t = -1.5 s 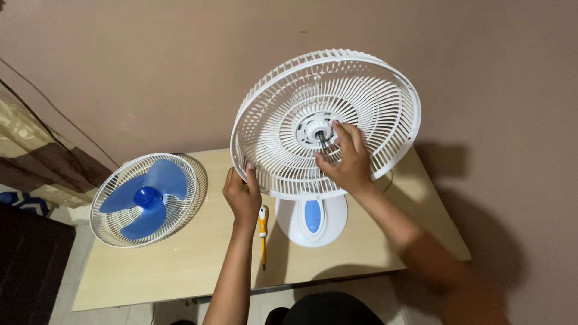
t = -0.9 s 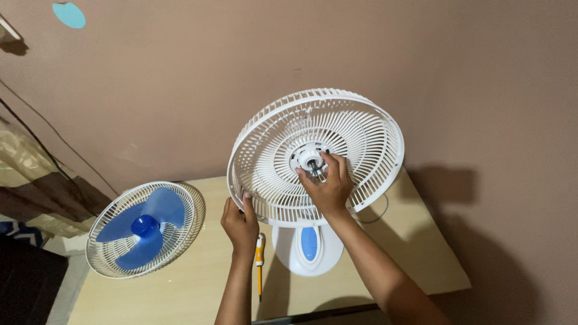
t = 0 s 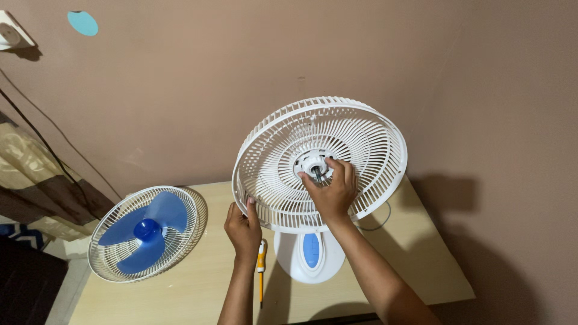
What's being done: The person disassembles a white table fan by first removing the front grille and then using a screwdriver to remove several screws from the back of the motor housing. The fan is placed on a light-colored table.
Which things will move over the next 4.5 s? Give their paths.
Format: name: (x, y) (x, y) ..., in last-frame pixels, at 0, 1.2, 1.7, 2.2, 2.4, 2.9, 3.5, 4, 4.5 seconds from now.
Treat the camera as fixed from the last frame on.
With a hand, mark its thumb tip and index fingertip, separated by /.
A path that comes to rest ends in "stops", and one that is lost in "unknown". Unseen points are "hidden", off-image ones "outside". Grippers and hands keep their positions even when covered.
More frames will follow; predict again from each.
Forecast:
left hand: (251, 200)/(252, 204) (250, 200)/(252, 204) (250, 200)/(252, 204) (249, 200)/(251, 204) (250, 200)/(251, 206) (253, 202)/(246, 193) (309, 204)/(294, 179) (316, 199)/(299, 175) (319, 201)/(304, 176)
right hand: (303, 175)/(328, 162) (302, 174)/(329, 158) (306, 177)/(320, 158) (311, 179)/(317, 158) (303, 177)/(329, 156) (309, 179)/(321, 158) (308, 183)/(326, 161) (325, 186)/(333, 161) (331, 188)/(337, 160)

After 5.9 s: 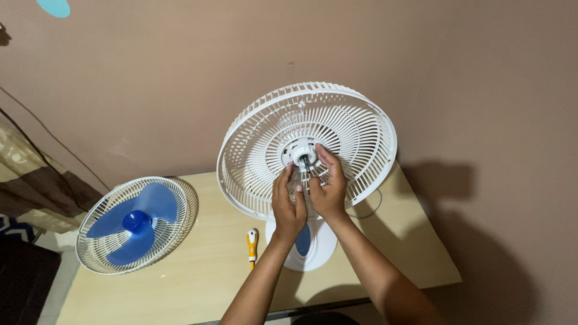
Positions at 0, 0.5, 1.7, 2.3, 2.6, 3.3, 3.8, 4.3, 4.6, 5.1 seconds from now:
white plastic ring nut: (303, 155) (303, 156) (303, 154) (304, 155) (303, 153) (299, 153) (301, 154) (308, 157) (307, 163) (303, 181)
left hand: (296, 185)/(289, 165) (294, 181)/(288, 160) (303, 184)/(287, 160) (304, 173)/(292, 149) (305, 169)/(293, 148) (305, 172)/(286, 166) (302, 173)/(287, 154) (306, 170)/(298, 149) (311, 174)/(294, 160) (304, 195)/(294, 179)
right hand: (317, 177)/(321, 150) (316, 176)/(320, 149) (323, 172)/(325, 149) (321, 170)/(320, 149) (322, 167)/(322, 144) (315, 167)/(315, 146) (315, 167)/(318, 147) (321, 174)/(322, 154) (318, 174)/(320, 154) (313, 191)/(319, 169)

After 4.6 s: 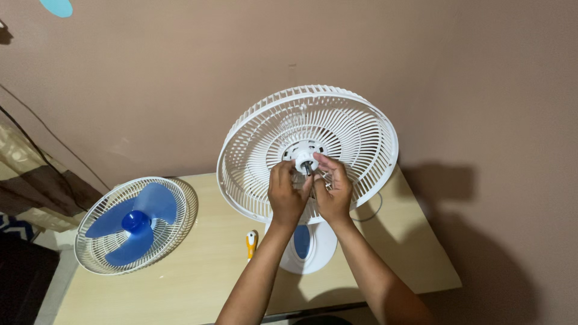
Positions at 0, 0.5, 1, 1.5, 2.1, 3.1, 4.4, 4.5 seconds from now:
white plastic ring nut: (306, 163) (302, 181) (284, 210) (238, 240) (122, 281) (155, 296) (136, 303) (136, 303)
white rear fan grille: (307, 154) (307, 154) (307, 154) (307, 154) (307, 154) (307, 154) (278, 177) (277, 176)
left hand: (310, 175)/(294, 161) (303, 196)/(294, 180) (282, 217)/(276, 200) (245, 243)/(235, 231) (125, 285)/(122, 280) (154, 298)/(148, 300) (176, 217)/(191, 197) (174, 217)/(189, 198)
right hand: (317, 175)/(319, 155) (313, 191)/(318, 170) (300, 213)/(301, 198) (283, 227)/(282, 212) (216, 271)/(213, 263) (187, 284)/(184, 279) (350, 195)/(357, 176) (353, 192)/(357, 173)

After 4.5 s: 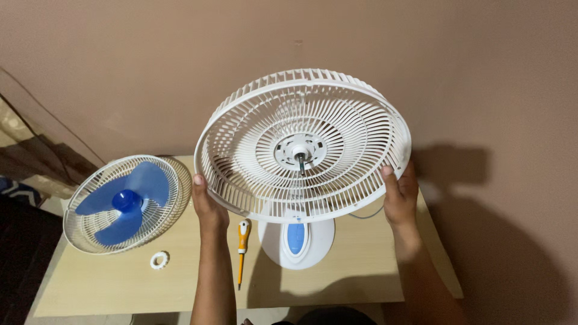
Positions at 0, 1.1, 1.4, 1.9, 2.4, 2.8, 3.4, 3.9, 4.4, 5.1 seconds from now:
white rear fan grille: (302, 147) (303, 150) (305, 150) (304, 150) (304, 157) (299, 167) (223, 185) (131, 199) (88, 190) (116, 198)
left hand: (197, 177)/(211, 161) (198, 178)/(214, 165) (198, 179)/(214, 165) (195, 180)/(213, 165) (193, 190)/(212, 173) (178, 215)/(197, 193) (95, 259)/(116, 224) (20, 303)/(49, 269) (15, 278)/(55, 259) (59, 238)/(81, 240)
right hand: (386, 168)/(391, 149) (389, 161)/(388, 148) (394, 162)/(387, 148) (394, 163)/(385, 151) (397, 169)/(391, 155) (401, 177)/(390, 163) (335, 190)/(329, 162) (252, 226)/(247, 198) (177, 209)/(180, 189) (172, 201)/(170, 196)

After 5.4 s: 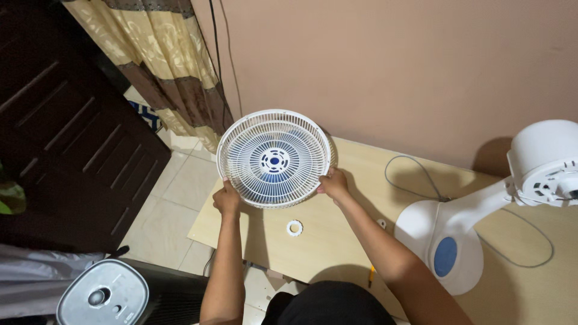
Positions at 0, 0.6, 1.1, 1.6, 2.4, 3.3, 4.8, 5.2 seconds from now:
orange and white screwdriver: (372, 269) (372, 269) (372, 269) (383, 250) (445, 262) (521, 289) (565, 267) (568, 266)
left hand: (226, 177)/(234, 184) (230, 172)/(223, 178) (264, 171)/(225, 175) (394, 256)/(380, 244) (442, 264)/(439, 255) (524, 246)/(530, 245) (553, 217)/(567, 224) (552, 216)/(568, 225)
right hand: (319, 176)/(316, 170) (319, 176)/(323, 171) (366, 195)/(371, 185) (426, 236)/(422, 229) (450, 271)/(444, 255) (520, 292)/(492, 279) (552, 294)/(564, 270) (558, 294)/(574, 270)

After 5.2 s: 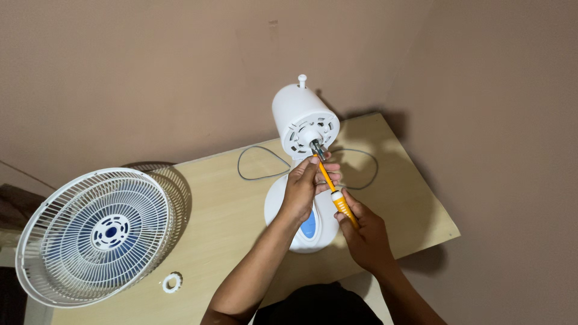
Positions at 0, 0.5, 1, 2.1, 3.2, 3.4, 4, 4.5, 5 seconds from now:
left hand: (314, 159)/(329, 158) (305, 160)/(311, 161) (294, 143)/(274, 97) (299, 147)/(268, 94) (295, 152)/(266, 96) (295, 153)/(265, 96) (297, 151)/(264, 97) (296, 149)/(261, 97) (296, 150)/(258, 100)
right hand: (340, 216)/(344, 191) (348, 217)/(348, 192) (347, 206)/(346, 188) (347, 209)/(351, 186) (354, 207)/(346, 183) (352, 212)/(357, 188) (350, 208)/(362, 194) (343, 202)/(353, 192) (346, 207)/(351, 191)

